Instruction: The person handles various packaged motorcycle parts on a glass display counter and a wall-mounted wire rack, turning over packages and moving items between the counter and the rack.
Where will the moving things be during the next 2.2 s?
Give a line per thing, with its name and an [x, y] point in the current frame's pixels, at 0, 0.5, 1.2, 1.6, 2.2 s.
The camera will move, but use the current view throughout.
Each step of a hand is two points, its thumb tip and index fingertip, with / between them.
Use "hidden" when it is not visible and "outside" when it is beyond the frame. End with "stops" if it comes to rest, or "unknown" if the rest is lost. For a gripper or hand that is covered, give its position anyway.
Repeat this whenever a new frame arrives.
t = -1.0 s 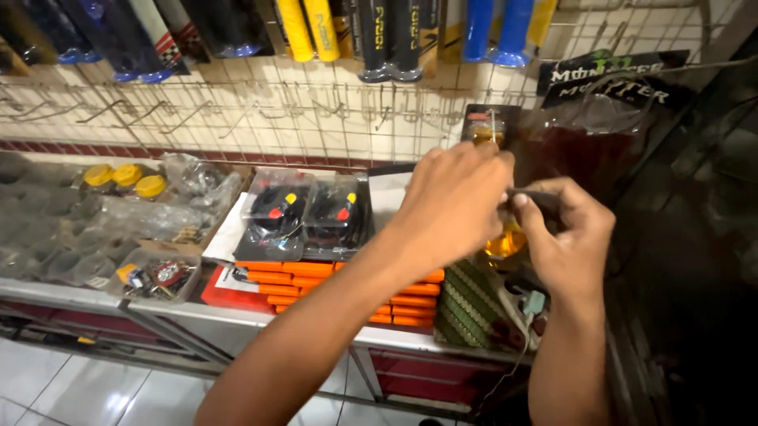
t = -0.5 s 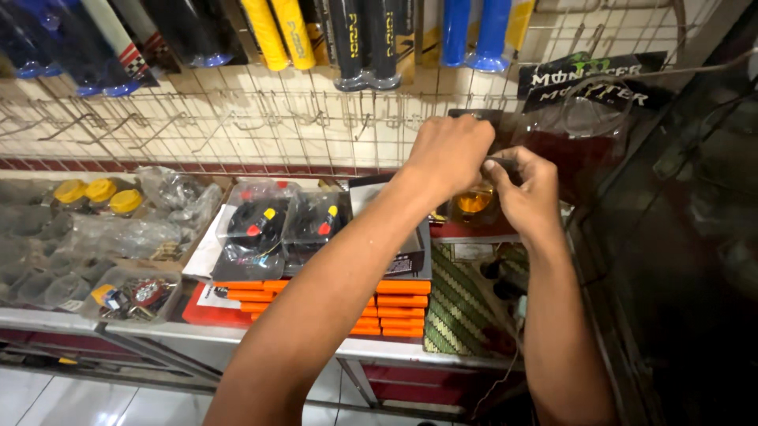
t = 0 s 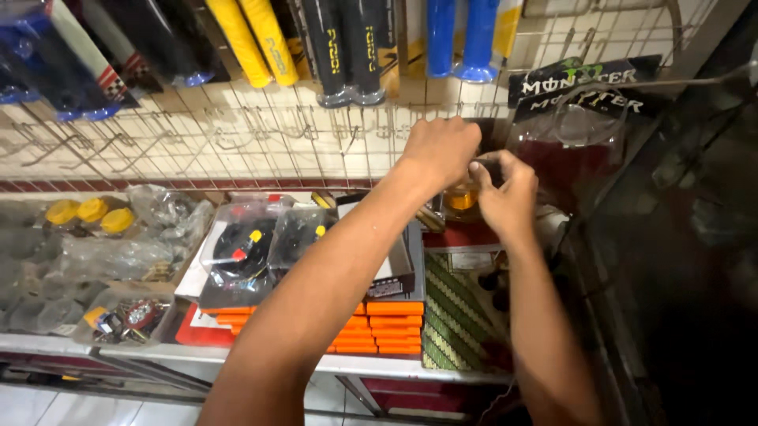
packaged amber fluid reservoir: [464, 192] [463, 151] [462, 153] [465, 156] [469, 159]
left hand: [461, 167]/[460, 149] [456, 122]/[459, 118] [454, 122]/[459, 113] [455, 124]/[463, 112] [439, 148]/[450, 126]
right hand: [473, 164]/[478, 160] [445, 171]/[480, 143] [443, 172]/[473, 141] [443, 171]/[477, 142] [453, 199]/[479, 159]

